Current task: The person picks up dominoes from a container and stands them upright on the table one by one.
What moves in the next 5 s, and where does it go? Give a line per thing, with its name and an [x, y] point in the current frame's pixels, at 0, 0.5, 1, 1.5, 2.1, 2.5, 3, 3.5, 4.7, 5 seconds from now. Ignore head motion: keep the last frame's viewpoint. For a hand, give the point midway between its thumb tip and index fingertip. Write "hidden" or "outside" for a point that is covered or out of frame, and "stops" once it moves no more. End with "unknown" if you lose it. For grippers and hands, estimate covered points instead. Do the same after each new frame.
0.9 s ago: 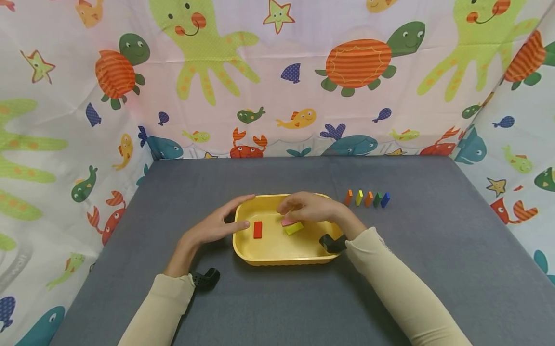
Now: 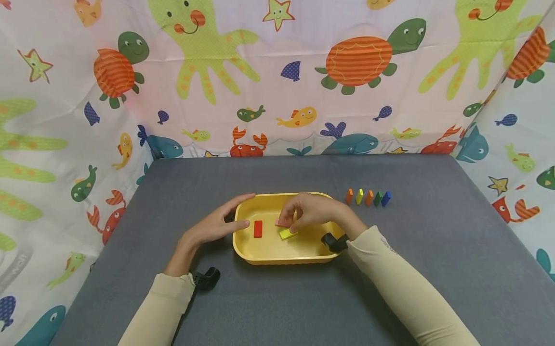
right hand: [287, 227] [287, 230] [284, 224] [281, 222] [277, 221] [277, 221] [280, 220] [276, 224] stops

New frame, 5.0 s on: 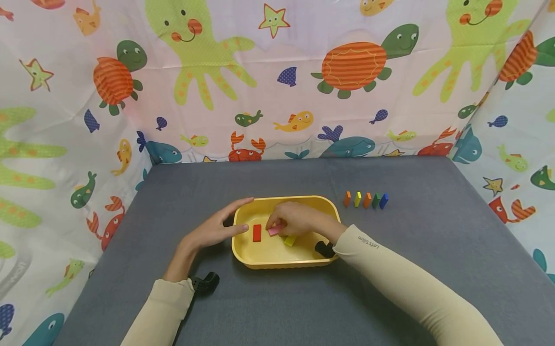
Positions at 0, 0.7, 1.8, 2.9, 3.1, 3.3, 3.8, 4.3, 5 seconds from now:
pink domino: [276, 230] [283, 214] [371, 182] [394, 201] stops
right hand: [275, 231] [281, 215] [370, 183] [393, 200] [392, 199] [392, 199] [396, 189] [371, 174] [301, 189]

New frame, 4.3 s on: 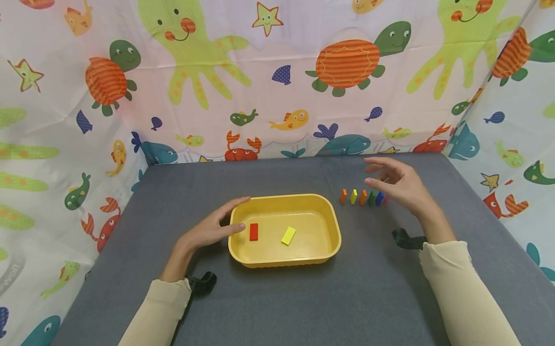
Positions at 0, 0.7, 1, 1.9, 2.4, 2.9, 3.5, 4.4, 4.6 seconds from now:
yellow domino: [288, 235] [288, 235] [288, 235] [286, 234] [280, 227] [277, 226] [276, 223] [273, 228] [273, 228]
right hand: [366, 172] [296, 187] [280, 202] [283, 237] [276, 230] [276, 226] [279, 219] [275, 228] [274, 229]

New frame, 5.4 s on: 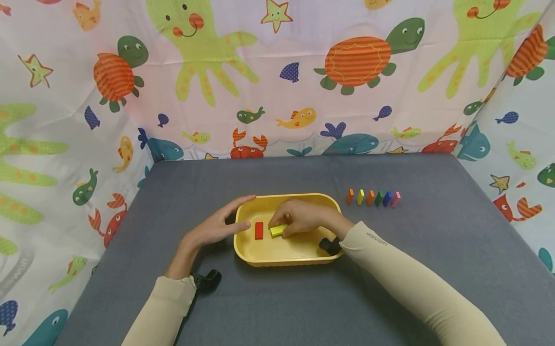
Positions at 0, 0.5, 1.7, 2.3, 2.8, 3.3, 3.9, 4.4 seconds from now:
yellow domino: [278, 230] [297, 204] [409, 190] [404, 198] stops
right hand: [279, 230] [300, 206] [406, 192] [402, 201] [401, 200] [406, 173] [322, 182] [273, 212]

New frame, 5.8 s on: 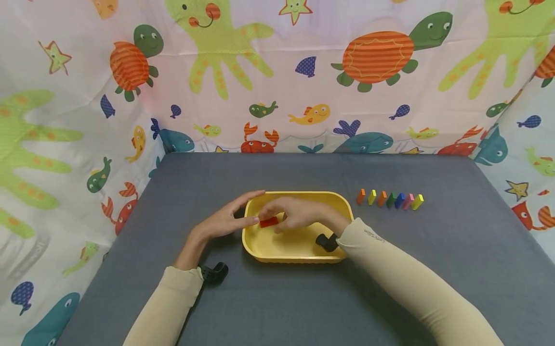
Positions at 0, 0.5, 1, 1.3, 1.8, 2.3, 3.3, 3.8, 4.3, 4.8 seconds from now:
red domino: [269, 222] [284, 222] [284, 222] [284, 222] [282, 225] [283, 228] [296, 206] [348, 179] [425, 173] hidden
right hand: [269, 225] [286, 219] [286, 223] [286, 223] [283, 226] [284, 230] [298, 209] [350, 183] [421, 177] unknown

